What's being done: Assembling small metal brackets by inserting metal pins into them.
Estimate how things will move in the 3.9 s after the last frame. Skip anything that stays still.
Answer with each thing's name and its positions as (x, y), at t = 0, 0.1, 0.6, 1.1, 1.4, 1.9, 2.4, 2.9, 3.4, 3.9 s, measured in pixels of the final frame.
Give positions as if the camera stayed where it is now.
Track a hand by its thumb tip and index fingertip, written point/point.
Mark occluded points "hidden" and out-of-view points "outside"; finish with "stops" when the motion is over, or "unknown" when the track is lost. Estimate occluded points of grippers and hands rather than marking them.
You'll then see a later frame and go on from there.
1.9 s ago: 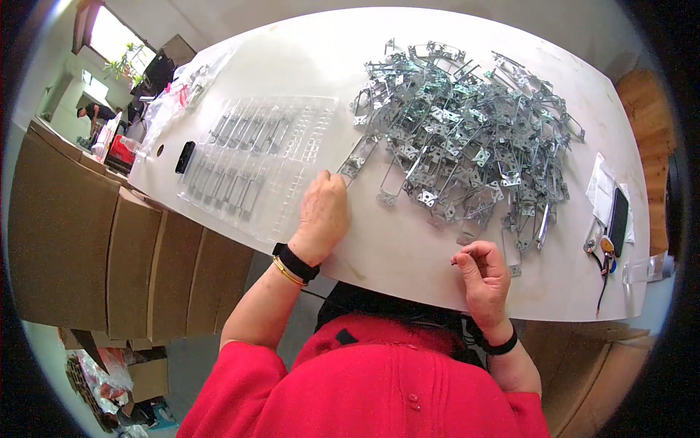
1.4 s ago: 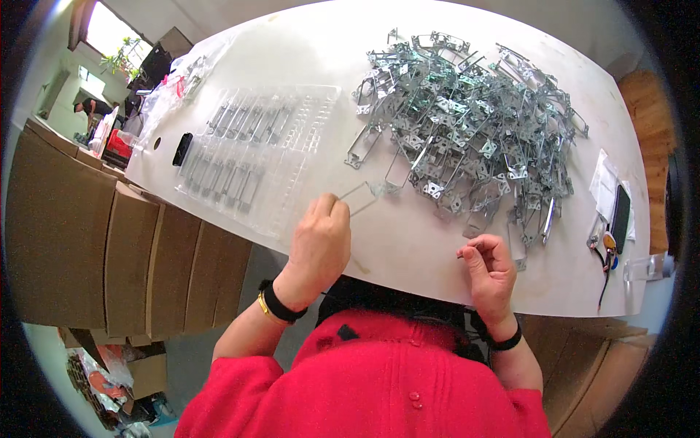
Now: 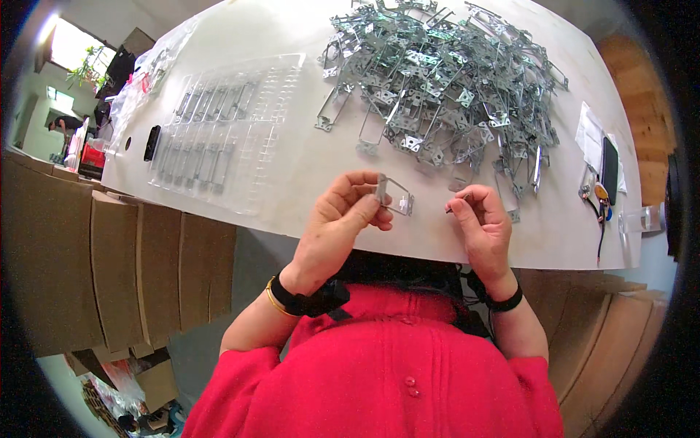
rectangular metal bracket: (394, 196) (392, 198) (383, 204) (394, 208) (400, 211) (403, 212) stops
left hand: (375, 198)/(382, 181) (366, 197)/(374, 178) (362, 219)/(354, 187) (370, 223)/(371, 196) (373, 225)/(379, 196) (378, 227)/(380, 197) stops

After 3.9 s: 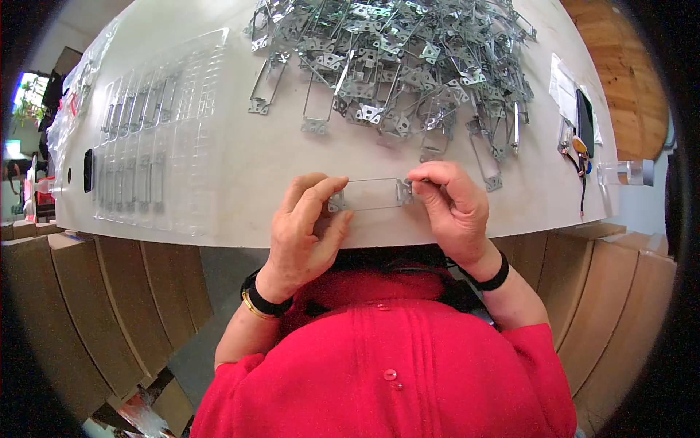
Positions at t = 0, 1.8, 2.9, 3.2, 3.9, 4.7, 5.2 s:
rectangular metal bracket: (371, 194) (367, 189) (369, 191) (364, 188) (370, 194) (365, 197) (357, 190)
thin metal pin: (412, 182) (409, 190) (410, 192) (404, 197) (410, 201) (399, 202) (400, 196)
left hand: (344, 215)/(342, 181) (340, 211)/(338, 177) (340, 210)/(343, 173) (334, 196)/(321, 170) (348, 180)/(337, 157) (375, 213)/(352, 155) (351, 211)/(347, 162)
right hand: (415, 183)/(416, 174) (414, 193)/(415, 183) (412, 194)/(417, 184) (407, 202)/(413, 194) (411, 206)/(417, 198) (400, 209)/(400, 198) (402, 204)/(399, 189)

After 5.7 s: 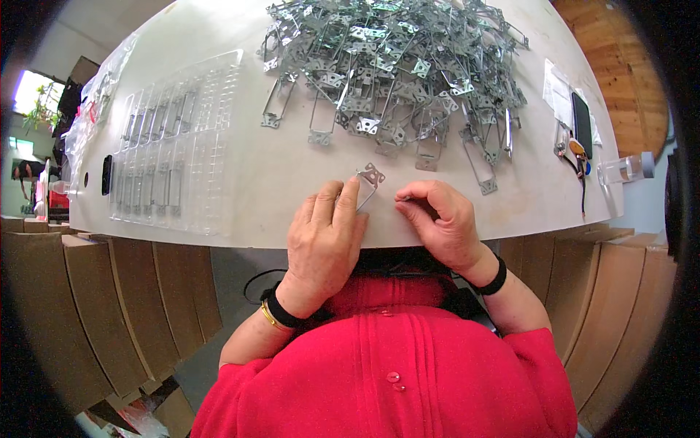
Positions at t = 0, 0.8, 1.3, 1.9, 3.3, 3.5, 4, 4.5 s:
rectangular metal bracket: (360, 193) (376, 209) stops
thin metal pin: (402, 199) (408, 183) (402, 183) (401, 183) (402, 184) (405, 183) (410, 189) (405, 192)
left hand: (358, 215)/(354, 179) (366, 227)/(376, 188) (363, 228)/(376, 189) (364, 228)/(378, 189) (365, 228)/(378, 189) (365, 228)/(377, 189) stops
right hand: (401, 208)/(405, 195) (411, 186)/(415, 173) (406, 184)/(407, 173) (402, 187)/(404, 175) (402, 186)/(403, 176) (408, 182)/(408, 175) (412, 189)/(412, 181) (406, 193)/(407, 184)

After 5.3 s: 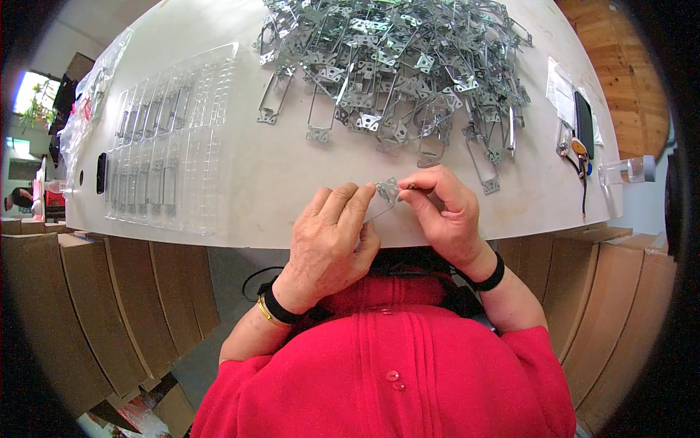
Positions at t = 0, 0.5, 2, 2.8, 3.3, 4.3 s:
rectangular metal bracket: (373, 206) (372, 205) (371, 205) (366, 203) (349, 194) (319, 177)
thin metal pin: (404, 191) (401, 192) (400, 191) (411, 186) (413, 183) (416, 180)
left hand: (363, 224)/(372, 184) (363, 223)/(372, 183) (364, 224)/(372, 184) (366, 216)/(371, 180) (381, 214)/(391, 198) (279, 204)/(292, 197)
right hand: (406, 196)/(406, 184) (400, 197)/(406, 188) (397, 199)/(405, 190) (413, 184)/(423, 176) (416, 177)/(424, 170) (420, 175)/(429, 168)

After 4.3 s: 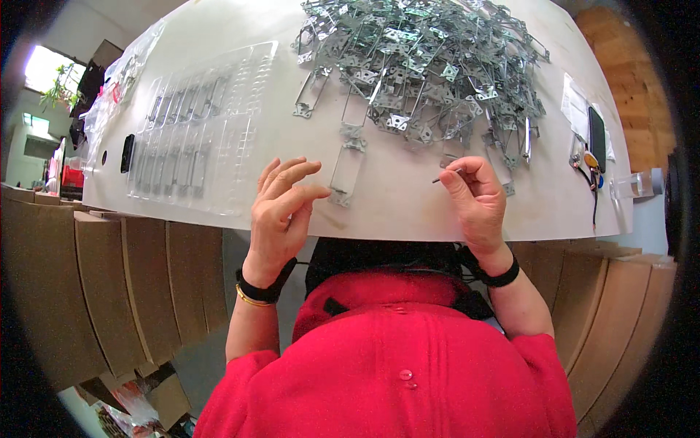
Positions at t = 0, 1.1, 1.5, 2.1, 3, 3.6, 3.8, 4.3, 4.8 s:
rectangular metal bracket: (348, 172) (348, 172) (348, 172) (348, 172) (347, 171) (335, 177) (273, 159) (211, 167) (221, 170)
left hand: (308, 193)/(321, 187) (446, 426)/(481, 407) (431, 409)/(475, 392) (431, 422)/(474, 400) (338, 198)/(336, 179) (326, 206)/(325, 198) (268, 193)/(265, 184) (215, 193)/(212, 187) (216, 193)/(213, 182)

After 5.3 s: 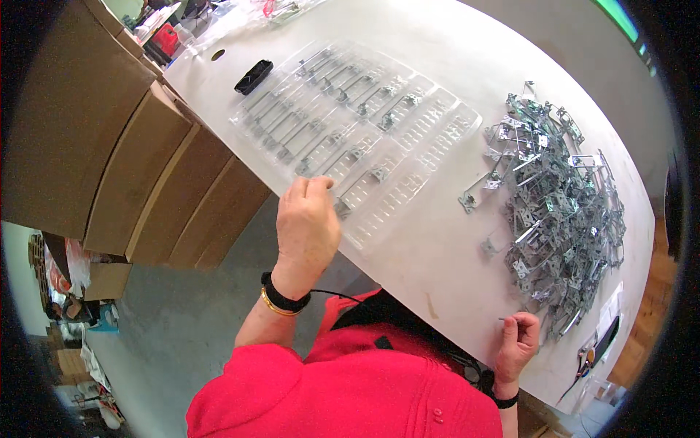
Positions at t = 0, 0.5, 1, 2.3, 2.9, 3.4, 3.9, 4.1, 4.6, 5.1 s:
rectangular metal bracket: hidden hidden hidden hidden hidden hidden hidden (531, 228) (486, 303) (474, 321)
thin metal pin: (504, 319) (506, 319) (507, 318) (501, 319) (496, 324) (501, 348) (499, 349) (500, 349) stops
left hand: (322, 197)/(327, 184) (307, 199)/(302, 183) (316, 213)/(328, 198) (376, 244)/(373, 240) (389, 245)/(388, 238) (501, 279)/(508, 261) (513, 236)/(515, 225) (518, 233)/(520, 226) (462, 299)/(473, 295) (451, 321)/(479, 297)
right hand: (506, 320)/(512, 319) (510, 320)/(516, 319) (512, 316)/(517, 317) (504, 319)/(510, 321) (499, 324)/(505, 323) (503, 346)/(508, 344) (499, 350)/(505, 347) (500, 350)/(505, 347) (500, 350)/(506, 347) (506, 349)/(513, 345)

